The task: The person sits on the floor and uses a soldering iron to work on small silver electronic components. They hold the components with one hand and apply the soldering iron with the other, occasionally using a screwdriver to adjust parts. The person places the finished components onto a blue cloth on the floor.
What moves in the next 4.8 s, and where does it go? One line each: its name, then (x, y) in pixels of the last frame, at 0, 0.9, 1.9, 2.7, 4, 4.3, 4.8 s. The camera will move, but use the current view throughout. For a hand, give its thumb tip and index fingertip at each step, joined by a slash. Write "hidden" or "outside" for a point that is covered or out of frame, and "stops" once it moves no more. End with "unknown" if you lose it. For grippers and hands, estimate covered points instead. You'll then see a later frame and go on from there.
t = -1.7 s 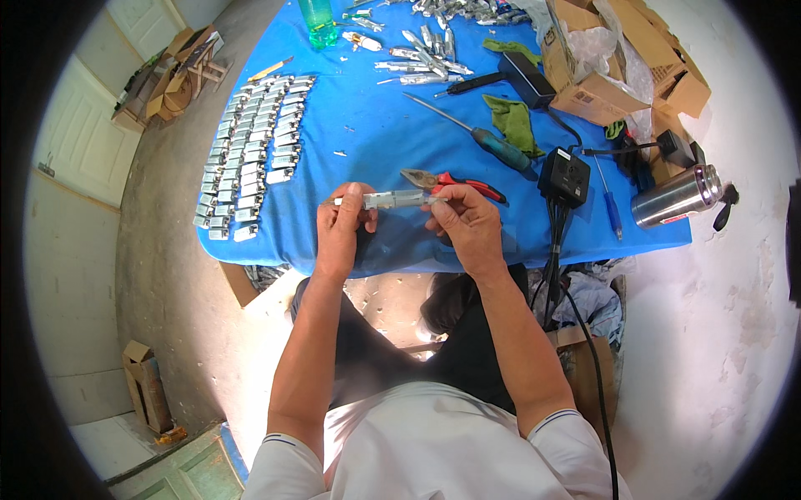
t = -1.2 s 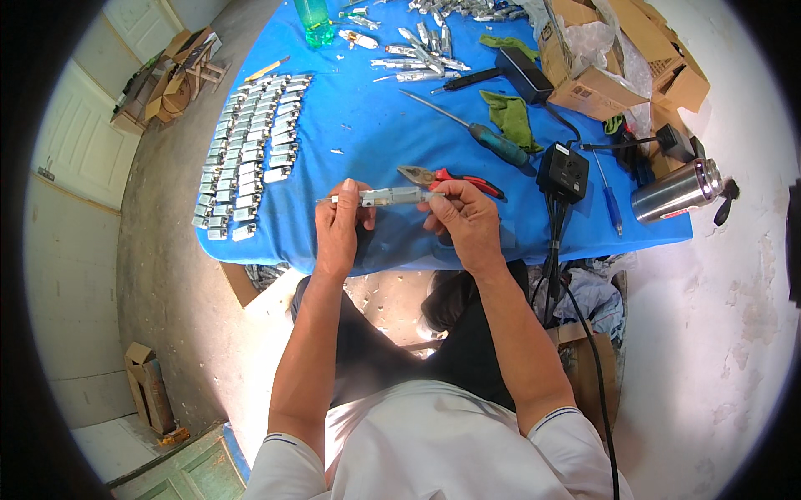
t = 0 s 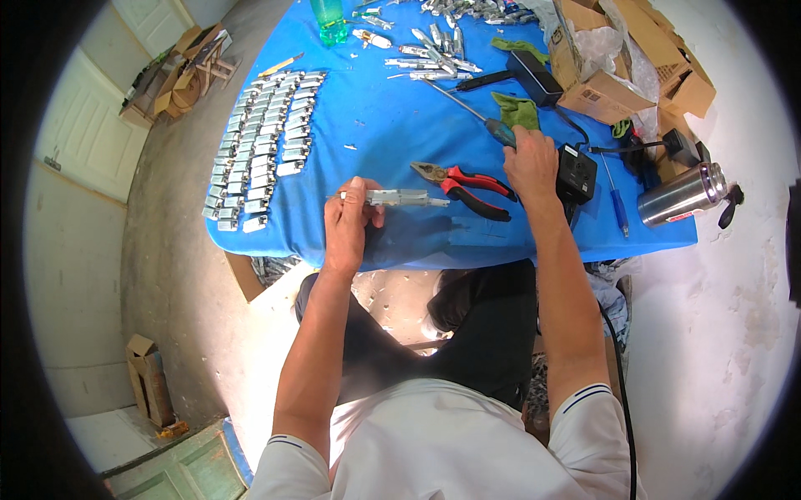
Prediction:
long screwdriver with dark green handle: (489, 124) (505, 302) (490, 290) (490, 286) (515, 254) (521, 252) (530, 212)
left hand: (355, 178)/(382, 197) (359, 180)/(384, 202) (372, 181)/(390, 205) (372, 183)/(388, 207) (375, 191)/(395, 204) stops
right hand: (508, 151)/(517, 136) (534, 347)/(538, 324) (518, 331)/(520, 308) (525, 327)/(518, 310) (547, 292)/(550, 264) (556, 287)/(557, 259) (571, 221)/(567, 205)

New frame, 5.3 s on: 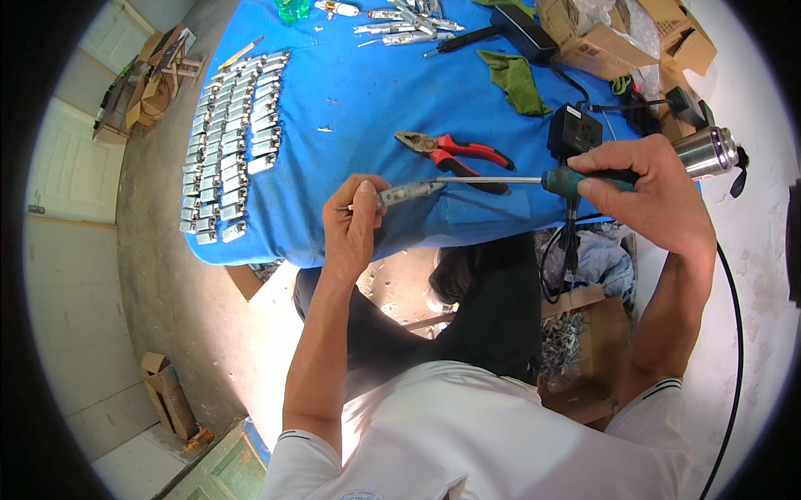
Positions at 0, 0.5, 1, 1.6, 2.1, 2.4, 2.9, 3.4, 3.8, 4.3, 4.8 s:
silver metal hinged latch part: (397, 195) (395, 199) (390, 202) (388, 221) (397, 231) (398, 229) (392, 227) (406, 234) (413, 224) stops
long screwdriver with dark green handle: (538, 180) (526, 229) (521, 225) (499, 242) (498, 243) (500, 244) (501, 242) (499, 240) (500, 242) (520, 262) (519, 259)
left hand: (367, 181)/(387, 194) (365, 184)/(384, 192) (367, 187)/(377, 203) (352, 222)/(377, 251) (369, 246)/(391, 278) (368, 243)/(392, 272) (355, 236)/(379, 266) (387, 260)/(406, 289) (403, 233)/(417, 262) (398, 230)/(408, 263) (399, 230)/(407, 264)
right hand: (588, 185)/(579, 165) (569, 259)/(570, 232) (562, 252)/(562, 226) (535, 275)/(540, 250) (536, 276)/(541, 253) (536, 277)/(540, 254) (537, 275)/(542, 251) (536, 272)/(540, 247) (535, 273)/(540, 249) (560, 295)/(563, 279) (560, 292)/(562, 276)

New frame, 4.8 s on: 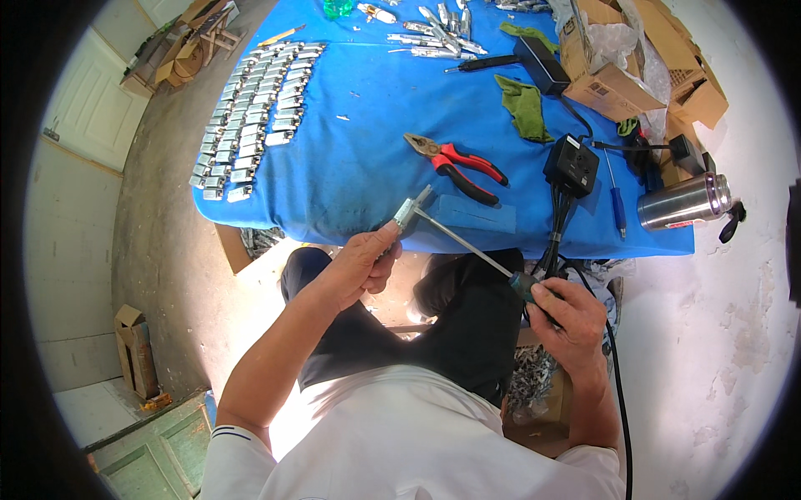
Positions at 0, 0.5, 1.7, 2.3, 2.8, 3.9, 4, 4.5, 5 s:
long screwdriver with dark green handle: (499, 267) (500, 268) (508, 237) (508, 233) (505, 235) (505, 236) (497, 243) (496, 247) (498, 249)
left hand: (392, 221)/(394, 256) (393, 222)/(393, 257) (407, 225)/(387, 260) (406, 227)/(386, 261) (406, 225)/(384, 260) (407, 228)/(383, 260) (402, 233)/(381, 264) (401, 219)/(387, 255) (401, 219)/(386, 255)
right hand: (535, 306)/(538, 289) (535, 306)/(538, 288) (555, 270)/(550, 249) (554, 263)/(551, 240) (551, 265)/(548, 241) (545, 261)/(541, 242) (540, 260)/(532, 248) (533, 280)/(533, 264) (533, 285)/(535, 263)

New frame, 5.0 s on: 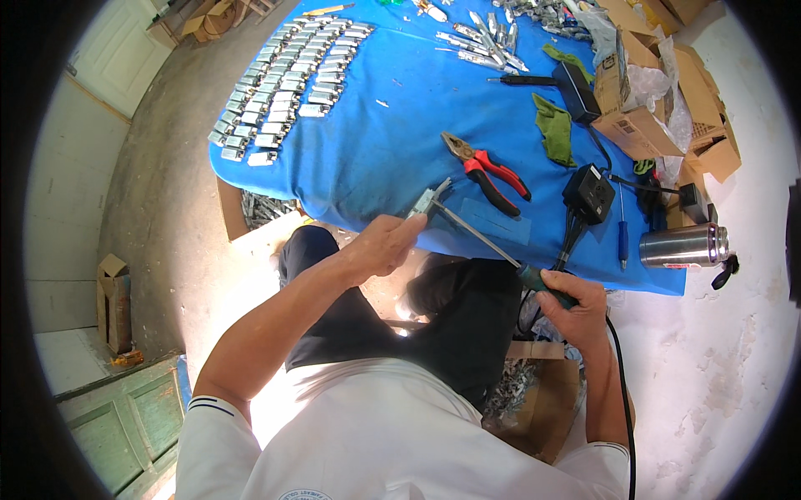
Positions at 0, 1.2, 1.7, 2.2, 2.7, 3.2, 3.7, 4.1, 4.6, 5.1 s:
silver metal hinged latch part: (422, 206) (420, 206) (416, 208) (422, 207) (426, 222) stops
long screwdriver with dark green handle: (512, 260) (524, 231) (517, 233) (543, 245) (511, 266) (534, 278) (514, 289) (514, 290) (516, 293) (508, 299)
left hand: (424, 214)/(403, 248) (427, 217)/(398, 250) (423, 223)/(391, 251) (425, 223)/(400, 253) (429, 235)/(401, 250) (424, 238)/(407, 253) stops
right hand: (539, 299)/(545, 278) (567, 262)/(563, 240) (561, 253)/(553, 239) (578, 278)/(579, 258) (535, 303)/(543, 282) (553, 323)/(564, 301) (538, 329)/(546, 312) (543, 330)/(550, 314) (544, 333)/(550, 316) (541, 336)/(543, 320)

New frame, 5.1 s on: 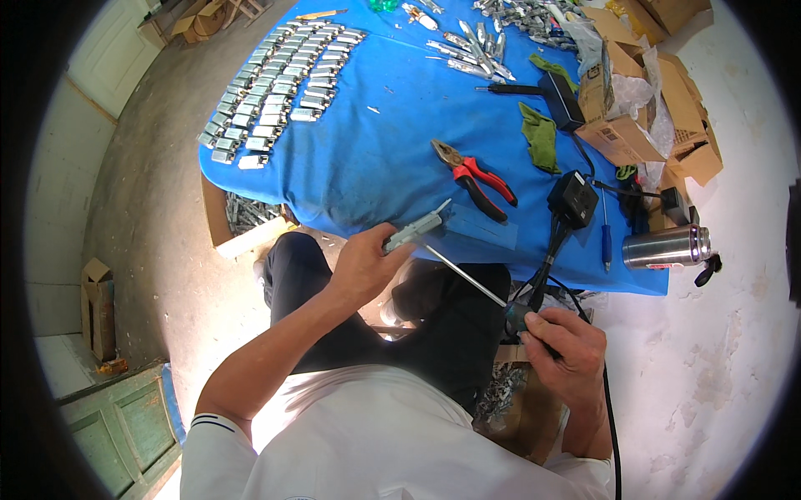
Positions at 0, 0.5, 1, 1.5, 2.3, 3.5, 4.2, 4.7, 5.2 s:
silver metal hinged latch part: (414, 230) (418, 231) (422, 225) (421, 218) (419, 216) stops
long screwdriver with dark green handle: (498, 300) (501, 299) (496, 295) (492, 294) (471, 308) stops
right hand: (531, 335)/(533, 319) (531, 337)/(534, 318) (527, 337)/(528, 318) (522, 328)/(526, 313) (485, 342)/(487, 312) (474, 340)/(481, 308) (495, 325)/(479, 309) (483, 332)/(477, 310) (492, 331)/(475, 313)

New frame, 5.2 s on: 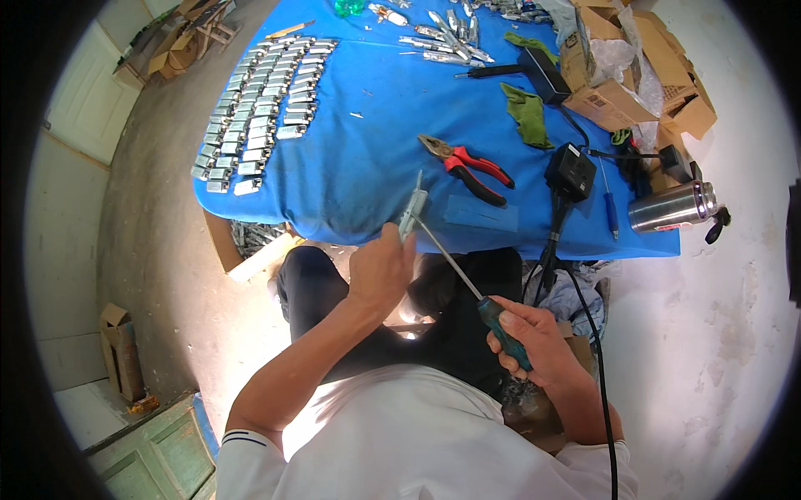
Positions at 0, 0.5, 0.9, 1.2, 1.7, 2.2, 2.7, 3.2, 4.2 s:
silver metal hinged latch part: (412, 212) (412, 210) (408, 209) (407, 212) (404, 214) (414, 264) (418, 301) (408, 339) (400, 349)
long screwdriver with dark green handle: (477, 294) (475, 282) (481, 275) (496, 279) (518, 145) (512, 132) stops
left hand: (414, 237)/(394, 244) (415, 236)/(395, 243) (414, 234)/(395, 244) (411, 232)/(398, 251) (406, 235)/(396, 263) (413, 282)/(401, 304) (388, 305)/(389, 339) (335, 302)/(374, 339) (396, 356)/(399, 371)
right hand: (505, 317)/(487, 301) (489, 319)/(493, 287) (498, 311)/(499, 278) (521, 306)/(517, 273) (527, 173)/(536, 156) (434, 222)/(424, 236) (448, 261)/(435, 274) (456, 308)/(440, 311) (444, 363)/(442, 345)

